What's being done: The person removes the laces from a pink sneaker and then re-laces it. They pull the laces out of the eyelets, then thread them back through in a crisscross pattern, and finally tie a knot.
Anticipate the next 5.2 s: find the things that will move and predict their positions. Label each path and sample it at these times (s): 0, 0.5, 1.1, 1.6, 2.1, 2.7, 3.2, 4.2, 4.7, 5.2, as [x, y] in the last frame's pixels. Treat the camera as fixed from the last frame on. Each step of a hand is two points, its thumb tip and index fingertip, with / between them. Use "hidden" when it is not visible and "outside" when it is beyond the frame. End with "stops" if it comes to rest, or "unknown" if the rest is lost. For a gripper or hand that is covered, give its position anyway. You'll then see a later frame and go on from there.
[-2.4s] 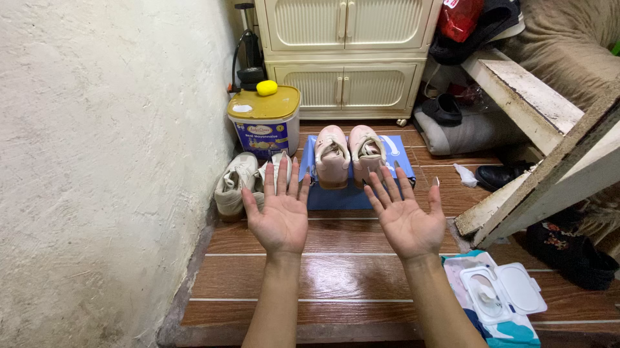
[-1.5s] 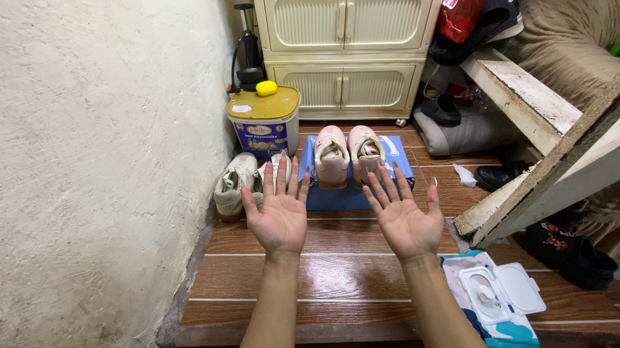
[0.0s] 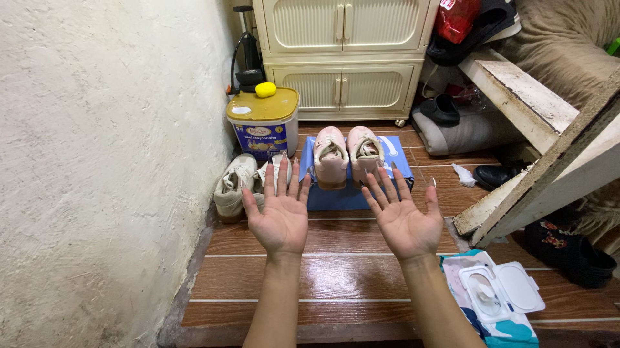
pink sneaker: [330, 158] [330, 158] [330, 158] [330, 158] [330, 158] [333, 155] [333, 153] [326, 227] [334, 285] [333, 292]
white shoelace: [330, 149] [330, 149] [330, 149] [330, 149] [330, 149] [330, 149] [331, 145] [324, 208] [332, 264] [331, 275]
left hand: [241, 191]/[271, 164] [259, 188]/[288, 161] [292, 182]/[298, 162] [330, 178]/[305, 157] [347, 170]/[324, 148] [343, 172]/[330, 157] [336, 174]/[323, 158] [336, 278]/[316, 252] [351, 344]/[329, 323] outside/[332, 325]
right hand: [432, 185]/[393, 167] [454, 188]/[411, 170] [461, 189]/[418, 172] [404, 183]/[405, 163] [353, 198]/[363, 174] [341, 203]/[350, 185] [359, 192]/[349, 187] [351, 230]/[339, 218] [360, 281]/[352, 264] [359, 294]/[354, 276]

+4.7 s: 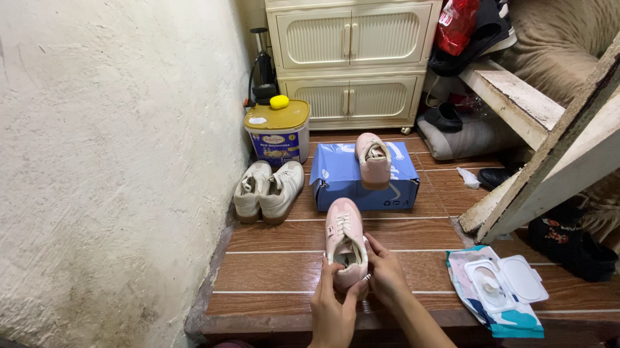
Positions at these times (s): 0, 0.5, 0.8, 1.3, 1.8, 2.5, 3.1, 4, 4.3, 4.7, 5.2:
pink sneaker: [346, 244] [344, 254] [344, 253] [345, 258] stops
white shoelace: [344, 226] [342, 238] [343, 237] [343, 241] [343, 243] [345, 246] [345, 247] [342, 249] [343, 251] [343, 251] [341, 245]
left hand: [361, 283]/[343, 268] [363, 294]/[345, 276] [365, 291]/[346, 273] [343, 262]/[330, 246] [343, 257]/[344, 246] [335, 253]/[339, 243] [332, 251]/[335, 234] [332, 253]/[339, 238] [333, 254]/[341, 240] [334, 255]/[342, 243] [336, 255]/[337, 233]
right hand: [367, 243]/[360, 232] [367, 256]/[362, 243] [367, 256]/[361, 243] [357, 256]/[360, 236] [354, 254]/[348, 236] [357, 253]/[354, 237] [362, 254]/[355, 243] [353, 264]/[344, 250] [355, 270]/[346, 250] [350, 255]/[344, 250] [350, 243]/[341, 244]

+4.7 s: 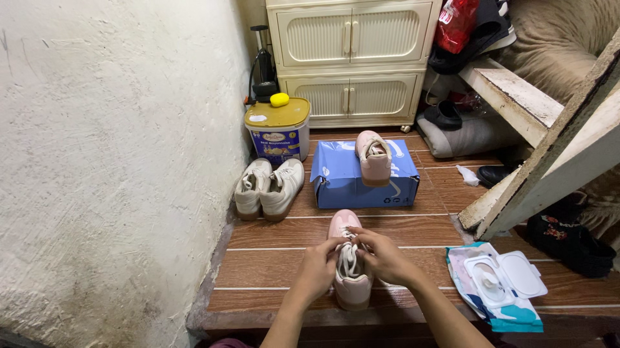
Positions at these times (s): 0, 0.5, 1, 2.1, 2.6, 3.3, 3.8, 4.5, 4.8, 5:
white shoelace: [348, 248] [345, 243] [352, 240] [349, 239] [343, 236] [333, 235] [344, 241] [350, 241] [357, 235] [366, 239]
left hand: [338, 252]/[346, 240] [340, 253]/[341, 230] [344, 245]/[346, 237] [343, 238]/[343, 237] [320, 222]/[324, 226] [256, 205]/[263, 206] [250, 211]/[252, 208] [349, 255]/[346, 244] stops
right hand: [354, 252]/[349, 248] [355, 241]/[345, 241] [360, 237]/[352, 234] [350, 250]/[353, 239] [360, 246]/[356, 241] [362, 239]/[359, 245] [363, 240]/[360, 245] [363, 240]/[359, 245] [391, 225]/[386, 227] [427, 216]/[419, 217]

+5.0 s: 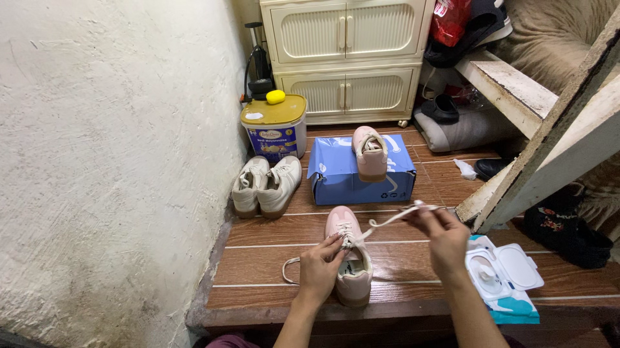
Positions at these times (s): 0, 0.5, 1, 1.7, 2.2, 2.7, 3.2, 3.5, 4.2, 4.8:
white shoelace: [363, 234] [369, 241] [356, 246] [346, 241] stops
left hand: [345, 250]/[342, 238] [344, 251]/[342, 241] [344, 250]/[343, 239] [341, 249]/[341, 237] [342, 250]/[341, 235] [337, 249]/[337, 236] [334, 251]/[338, 237] [333, 251]/[340, 237] [328, 253]/[334, 238] [334, 256]/[342, 247]
right hand: [424, 210]/[416, 211] [465, 213]/[458, 209] [382, 246]/[386, 229] [352, 258]/[348, 233] [359, 249]/[350, 230] [364, 252]/[353, 231] [366, 255]/[352, 236] [368, 254]/[353, 239] [370, 255]/[353, 242] [361, 258]/[359, 248]

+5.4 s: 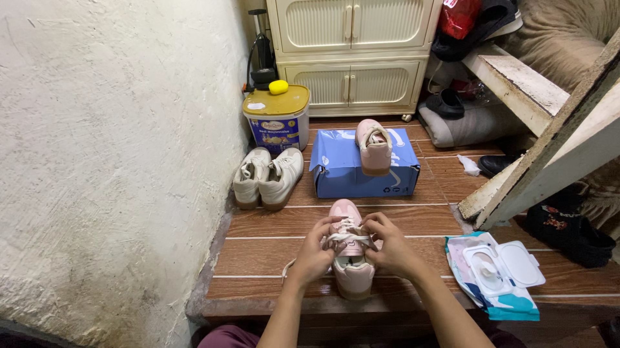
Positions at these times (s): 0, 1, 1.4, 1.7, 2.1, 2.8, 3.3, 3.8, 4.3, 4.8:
white shoelace: [348, 235] [329, 230] [332, 246] [355, 236] [367, 238] [375, 233] [350, 237] [349, 233] [346, 229] [344, 231]
left hand: [345, 247]/[345, 240] [277, 221]/[277, 207] [274, 220]/[272, 208] [341, 247]/[332, 222] [344, 253]/[336, 223] [341, 249]/[338, 225] [340, 252]/[337, 227] [344, 245]/[339, 224] [330, 243]/[332, 224] [330, 243]/[334, 226]
right hand: [366, 251]/[361, 234] [363, 250]/[366, 239] [365, 250]/[370, 240] [376, 235]/[376, 238] [402, 214]/[391, 221] [472, 202]/[454, 205] [421, 275]/[397, 246] [357, 243]/[360, 222] [363, 235]/[365, 222] [354, 240]/[359, 231]

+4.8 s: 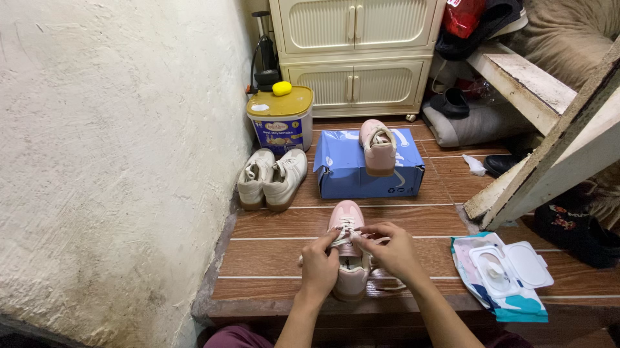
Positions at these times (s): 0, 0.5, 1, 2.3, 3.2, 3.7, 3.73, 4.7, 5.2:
left hand: [334, 246]/[338, 228] [337, 245]/[340, 229] [336, 245]/[335, 229] [346, 244]/[339, 234] [339, 218]/[333, 214] [340, 220]/[339, 207] [340, 220]/[339, 207] [341, 231]/[340, 226] [341, 233]/[341, 230]
right hand: [358, 242]/[363, 233] [353, 234]/[359, 233] [355, 228]/[358, 232] [351, 254]/[359, 230] [353, 254]/[357, 229] [345, 233]/[345, 223] [344, 233]/[345, 225] [350, 224]/[352, 223] [350, 224]/[351, 221]

